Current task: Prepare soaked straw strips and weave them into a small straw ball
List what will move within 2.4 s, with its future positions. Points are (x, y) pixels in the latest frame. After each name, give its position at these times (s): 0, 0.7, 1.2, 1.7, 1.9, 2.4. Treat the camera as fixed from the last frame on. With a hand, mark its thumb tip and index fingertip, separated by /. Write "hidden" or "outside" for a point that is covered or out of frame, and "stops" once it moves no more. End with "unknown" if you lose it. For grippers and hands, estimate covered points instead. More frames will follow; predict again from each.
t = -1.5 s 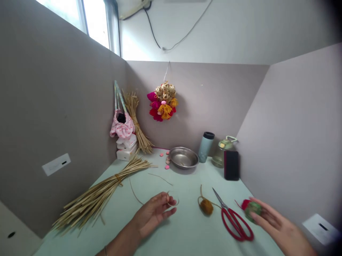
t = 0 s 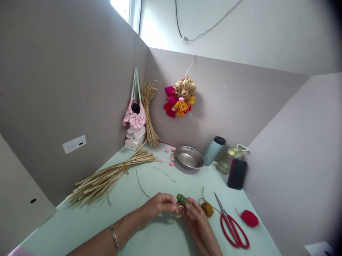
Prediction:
thin straw strip coiled into a ring: (179, 209) (173, 192) (172, 190) (177, 201) stops
green thread spool: (183, 201) (184, 200) (181, 201) (177, 205) stops
left hand: (179, 209)/(177, 211) (170, 190)/(170, 192) (169, 189)/(171, 190) (174, 196)/(178, 197) (172, 195)/(172, 198) (172, 195)/(171, 198)
right hand: (186, 203)/(187, 199) (188, 201)/(189, 195) (186, 198)/(183, 201) (182, 202)/(179, 203) (182, 205)/(178, 204) (183, 204)/(179, 208)

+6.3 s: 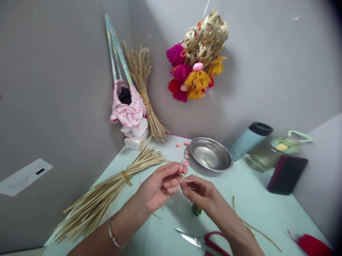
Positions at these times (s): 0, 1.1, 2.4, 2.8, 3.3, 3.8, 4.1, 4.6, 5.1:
thin straw strip coiled into a ring: (188, 178) (193, 180) (188, 170) (185, 174) (189, 174) (198, 187) (206, 196) (193, 182) (189, 177)
left hand: (181, 167)/(182, 172) (188, 174)/(185, 180) (181, 166)/(182, 170) (186, 170)/(188, 176) (187, 170)/(188, 176) (199, 201)/(203, 211) (205, 191)/(204, 201) (188, 173)/(188, 180) (189, 177)/(187, 183)
right hand: (180, 189)/(179, 190) (204, 178)/(203, 174) (199, 178)/(193, 167) (192, 184)/(185, 172) (189, 183)/(190, 190) (205, 193)/(209, 210) (213, 170)/(217, 185) (202, 186)/(195, 175) (196, 198)/(195, 204)

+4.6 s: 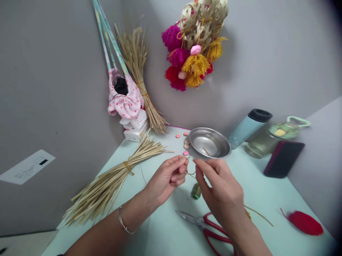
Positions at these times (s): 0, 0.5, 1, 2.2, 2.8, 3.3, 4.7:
thin straw strip coiled into a ring: (192, 167) (188, 163) (210, 188) (202, 186) (185, 165) (187, 161) (190, 170)
left hand: (187, 159)/(187, 165) (187, 162)/(186, 168) (209, 188)/(209, 197) (200, 187)/(205, 193) (183, 157)/(186, 164) (187, 162)/(187, 167) (190, 163)/(188, 167)
right hand: (200, 170)/(194, 160) (195, 180)/(193, 186) (208, 158)/(213, 171) (207, 170)/(216, 183) (195, 171)/(188, 163) (191, 180)/(196, 190) (195, 170)/(193, 172)

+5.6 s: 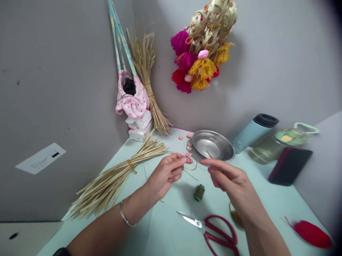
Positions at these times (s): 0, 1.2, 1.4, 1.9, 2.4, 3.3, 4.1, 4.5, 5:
thin straw strip coiled into a ring: (192, 164) (189, 164) (189, 157) (216, 201) (195, 169) (195, 163) (189, 166) (188, 164) (187, 164)
left hand: (188, 160)/(188, 162) (190, 160)/(190, 163) (188, 158)/(188, 160) (211, 203)/(219, 214) (190, 162)/(189, 164) (195, 165)/(194, 168) (188, 161)/(190, 164) (189, 161)/(189, 164) (187, 159)/(187, 161)
right hand: (210, 168)/(199, 164) (190, 170)/(187, 163) (196, 169)/(192, 172) (209, 173)/(219, 192) (201, 170)/(197, 167) (213, 159)/(211, 164) (194, 169)/(191, 170) (191, 168)/(193, 169) (190, 169)/(194, 170)

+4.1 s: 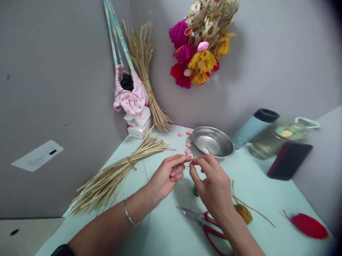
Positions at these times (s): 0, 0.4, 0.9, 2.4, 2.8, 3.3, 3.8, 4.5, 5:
thin straw strip coiled into a ring: (189, 161) (188, 160) (186, 160) (191, 157) (210, 178) (191, 160) (206, 176) (190, 160) (206, 173)
left hand: (187, 157)/(189, 159) (188, 157)/(188, 160) (187, 155)/(187, 157) (189, 156)/(189, 160) (206, 180)/(206, 183) (191, 159)/(193, 161) (204, 182)/(206, 186) (191, 158)/(192, 161) (204, 177)/(202, 180)
right hand: (194, 164)/(191, 166) (191, 163)/(193, 165) (190, 165)/(194, 166) (194, 169)/(191, 175) (205, 166)/(205, 175) (196, 164)/(195, 160) (208, 164)/(208, 171) (196, 165)/(193, 165) (202, 165)/(205, 173)

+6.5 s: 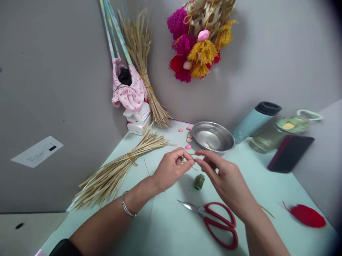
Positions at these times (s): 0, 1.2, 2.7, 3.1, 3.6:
thin straw strip coiled into a ring: (194, 157) (189, 162) (194, 162) (196, 159) (197, 158)
left hand: (196, 162)/(193, 166) (187, 158)/(183, 160) (189, 158)/(187, 159) (197, 174)/(198, 177) (198, 167)/(195, 170)
right hand: (199, 160)/(195, 155) (195, 165)/(196, 175) (201, 162)/(202, 172) (201, 160)/(201, 170) (203, 161)/(204, 169)

